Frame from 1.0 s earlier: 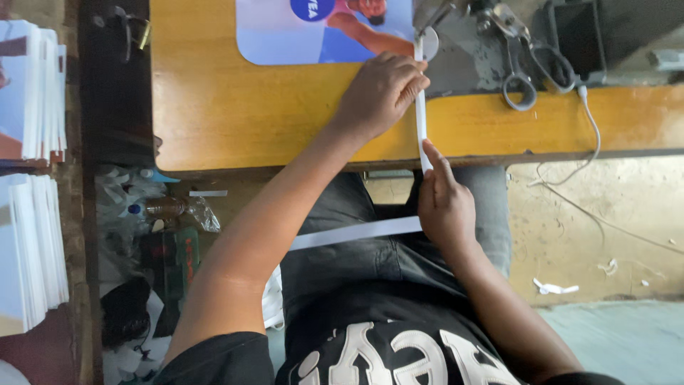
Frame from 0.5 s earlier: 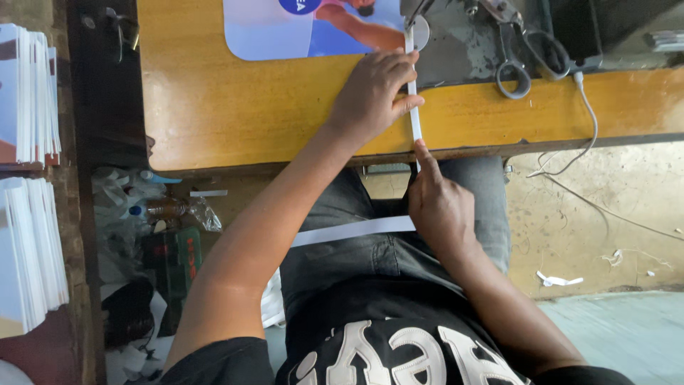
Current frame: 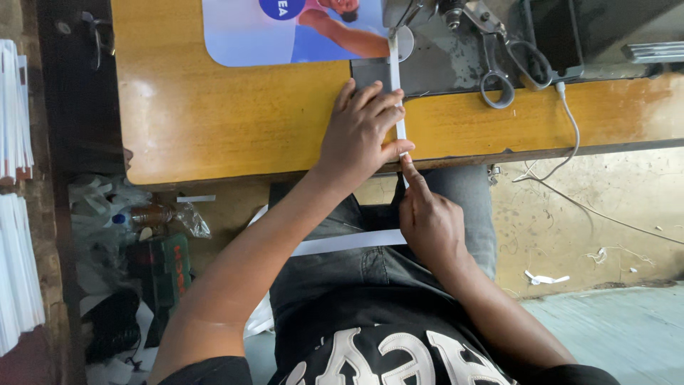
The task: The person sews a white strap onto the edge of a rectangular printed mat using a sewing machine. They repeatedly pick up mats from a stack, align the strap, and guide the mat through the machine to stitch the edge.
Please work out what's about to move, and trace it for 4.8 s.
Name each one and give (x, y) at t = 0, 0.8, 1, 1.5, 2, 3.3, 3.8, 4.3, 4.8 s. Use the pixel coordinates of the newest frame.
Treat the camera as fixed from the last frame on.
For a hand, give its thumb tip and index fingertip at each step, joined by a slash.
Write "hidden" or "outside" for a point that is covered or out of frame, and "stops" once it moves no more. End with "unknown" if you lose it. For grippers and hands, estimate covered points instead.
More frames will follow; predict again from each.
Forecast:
blue NIVEA mat with portrait: (296, 19) outside outside outside outside outside outside outside outside
SKINCARE mat with deodorant print: outside outside outside outside outside (312, 121) (309, 120) (307, 115) (308, 97)
long white strap: (401, 130) (399, 126) (402, 122) (394, 122) (397, 133) (407, 140) (403, 142) (401, 130) (400, 116)
left hand: (416, 149)/(401, 114) (396, 138)/(394, 116) (276, 141)/(259, 122) (1, 314)/outside outside (392, 123)/(400, 110) (393, 121)/(413, 97) (414, 145)/(400, 105) (410, 134)/(394, 100)

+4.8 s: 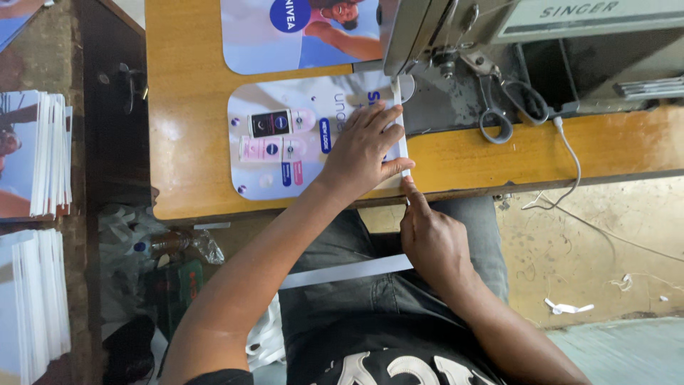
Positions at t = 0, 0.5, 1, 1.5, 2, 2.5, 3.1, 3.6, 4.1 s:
blue NIVEA mat with portrait: (305, 24) (298, 21) (295, 10) hidden hidden hidden hidden hidden hidden
SKINCARE mat with deodorant print: (317, 135) (313, 112) (309, 92) (303, 69) (305, 69) (305, 71) (310, 64) (310, 64) (306, 42)
long white strap: (404, 150) (401, 142) (399, 135) (398, 118) (401, 142) (405, 168) (406, 168) (405, 163) (403, 148)
left hand: (414, 166)/(398, 135) (394, 163)/(404, 153) (386, 138)/(401, 132) (379, 121)/(397, 112) (377, 131)/(406, 125) (408, 134)/(401, 126) (422, 190)/(406, 158) (420, 187)/(403, 156) (416, 157)/(401, 132)
right hand: (409, 212)/(405, 180) (408, 188)/(402, 163) (404, 162)/(399, 143) (402, 137)/(397, 123) (408, 173)/(403, 151) (414, 222)/(410, 188) (413, 234)/(406, 197) (414, 232)/(407, 195) (411, 204)/(405, 171)

